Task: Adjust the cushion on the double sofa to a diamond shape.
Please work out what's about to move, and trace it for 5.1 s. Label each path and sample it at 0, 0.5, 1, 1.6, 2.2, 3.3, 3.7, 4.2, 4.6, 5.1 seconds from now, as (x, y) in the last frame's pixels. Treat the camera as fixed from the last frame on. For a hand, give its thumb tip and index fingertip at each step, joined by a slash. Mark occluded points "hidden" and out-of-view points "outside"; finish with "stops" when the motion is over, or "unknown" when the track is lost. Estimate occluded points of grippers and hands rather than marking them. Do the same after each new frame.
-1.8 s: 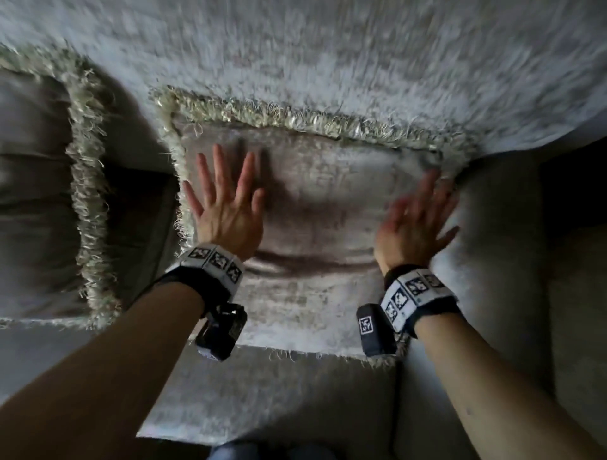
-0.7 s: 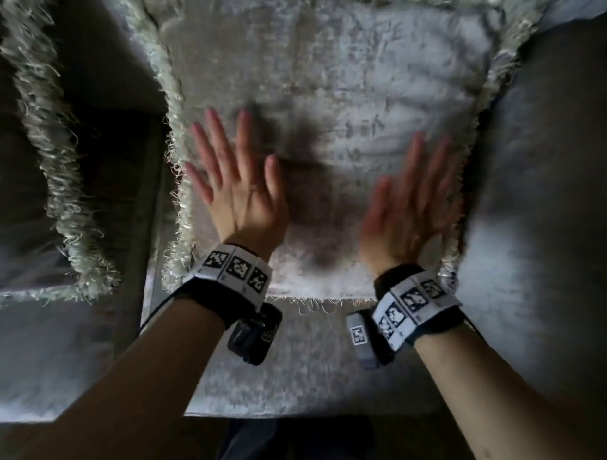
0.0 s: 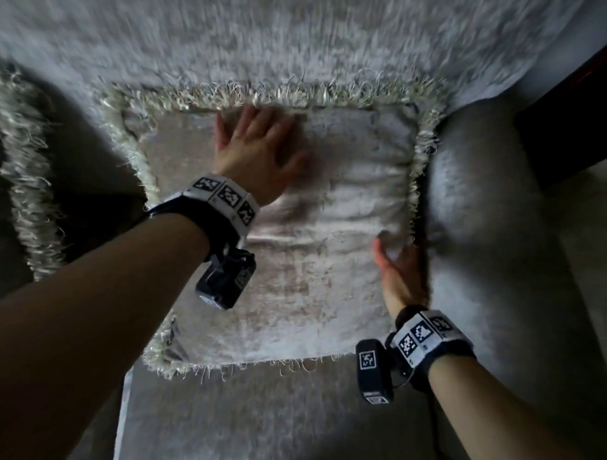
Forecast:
mottled beige fringed cushion: (289, 232) (284, 239) (290, 137) (280, 130) (282, 154) (326, 185) stops
mauve velvet fringed cushion: (14, 209) (14, 209) (14, 209) (14, 209) (14, 209) (14, 209) (35, 260) (48, 252) outside outside
left hand: (302, 153)/(286, 111) (315, 148)/(280, 151) (188, 60)/(158, 98) (147, 69)/(143, 88) (128, 35)/(133, 61) outside outside outside outside outside
right hand: (376, 234)/(407, 234) (382, 244)/(393, 256) (434, 62)/(446, 74) (411, 93)/(410, 96) (428, 99)/(422, 107) (20, 99)/(27, 76) outside/(40, 232) outside/(41, 252) outside outside

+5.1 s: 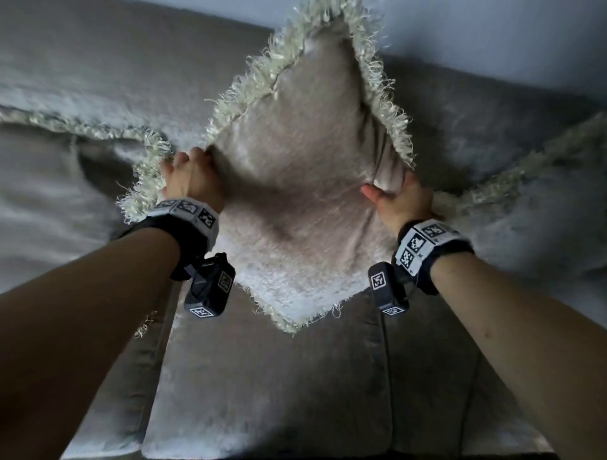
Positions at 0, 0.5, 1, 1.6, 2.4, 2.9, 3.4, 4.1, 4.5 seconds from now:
mauve velvet fringed cushion: (294, 190) (300, 198) (300, 207) (298, 207) (312, 230) stops
pinkish velvet fringed cushion: (47, 213) (47, 213) (47, 213) (47, 213) (47, 213) (47, 213) (38, 219) (36, 215) outside
left hand: (210, 157)/(201, 161) (248, 197)/(223, 175) (245, 191)/(235, 189) (226, 169)/(217, 156) outside outside outside outside outside
right hand: (363, 186)/(393, 177) (344, 221)/(392, 191) (356, 211)/(373, 205) (365, 191)/(377, 177) (148, 168)/(165, 172) (93, 227)/(116, 229) (2, 183)/(41, 135) (19, 178)/(52, 158) (11, 141)/(60, 135)

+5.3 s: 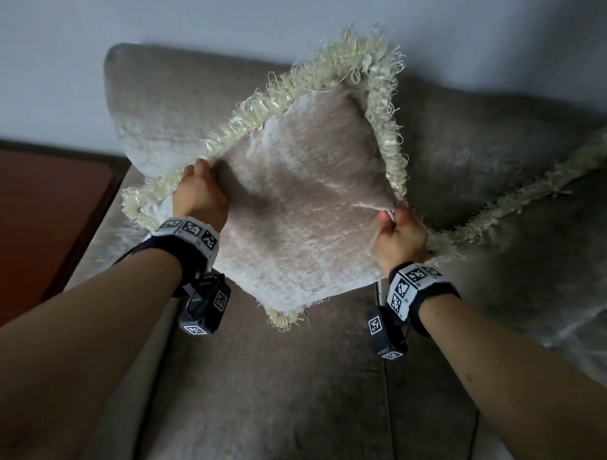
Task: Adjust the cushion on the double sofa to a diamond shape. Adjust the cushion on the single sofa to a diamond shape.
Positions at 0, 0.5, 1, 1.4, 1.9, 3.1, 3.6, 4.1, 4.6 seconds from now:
pinkish velvet fringed cushion: (294, 199) (286, 223) (285, 232) (282, 313) hidden hidden hidden hidden hidden
left hand: (215, 169)/(207, 173) (221, 226)/(217, 211) (207, 198)/(192, 191) outside unknown
right hand: (384, 213)/(385, 212) (354, 242)/(356, 232) (350, 195)/(356, 193) outside/(25, 195) unknown

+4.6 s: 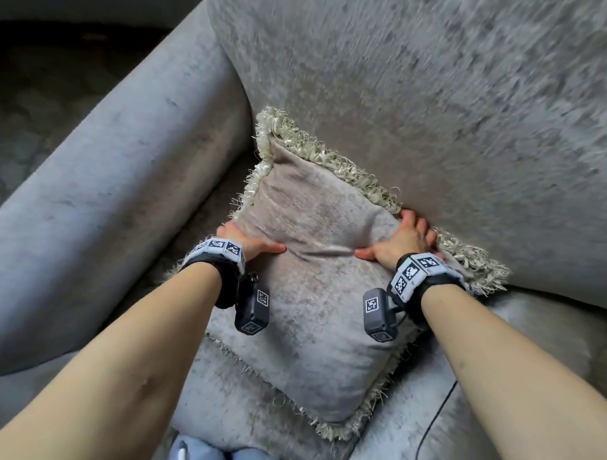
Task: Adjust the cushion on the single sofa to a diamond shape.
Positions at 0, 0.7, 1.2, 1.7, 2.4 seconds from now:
pale grey fringed cushion: (318, 275) (327, 282) (347, 263) (349, 243) (359, 254)
left hand: (289, 248)/(238, 230) (278, 234)/(259, 224) (307, 179)/(300, 170) (324, 183)/(314, 141) (292, 170)/(303, 175)
right hand: (355, 252)/(404, 213) (435, 302)/(459, 287) (422, 323)/(480, 322) (408, 289)/(485, 267) (478, 295)/(483, 279)

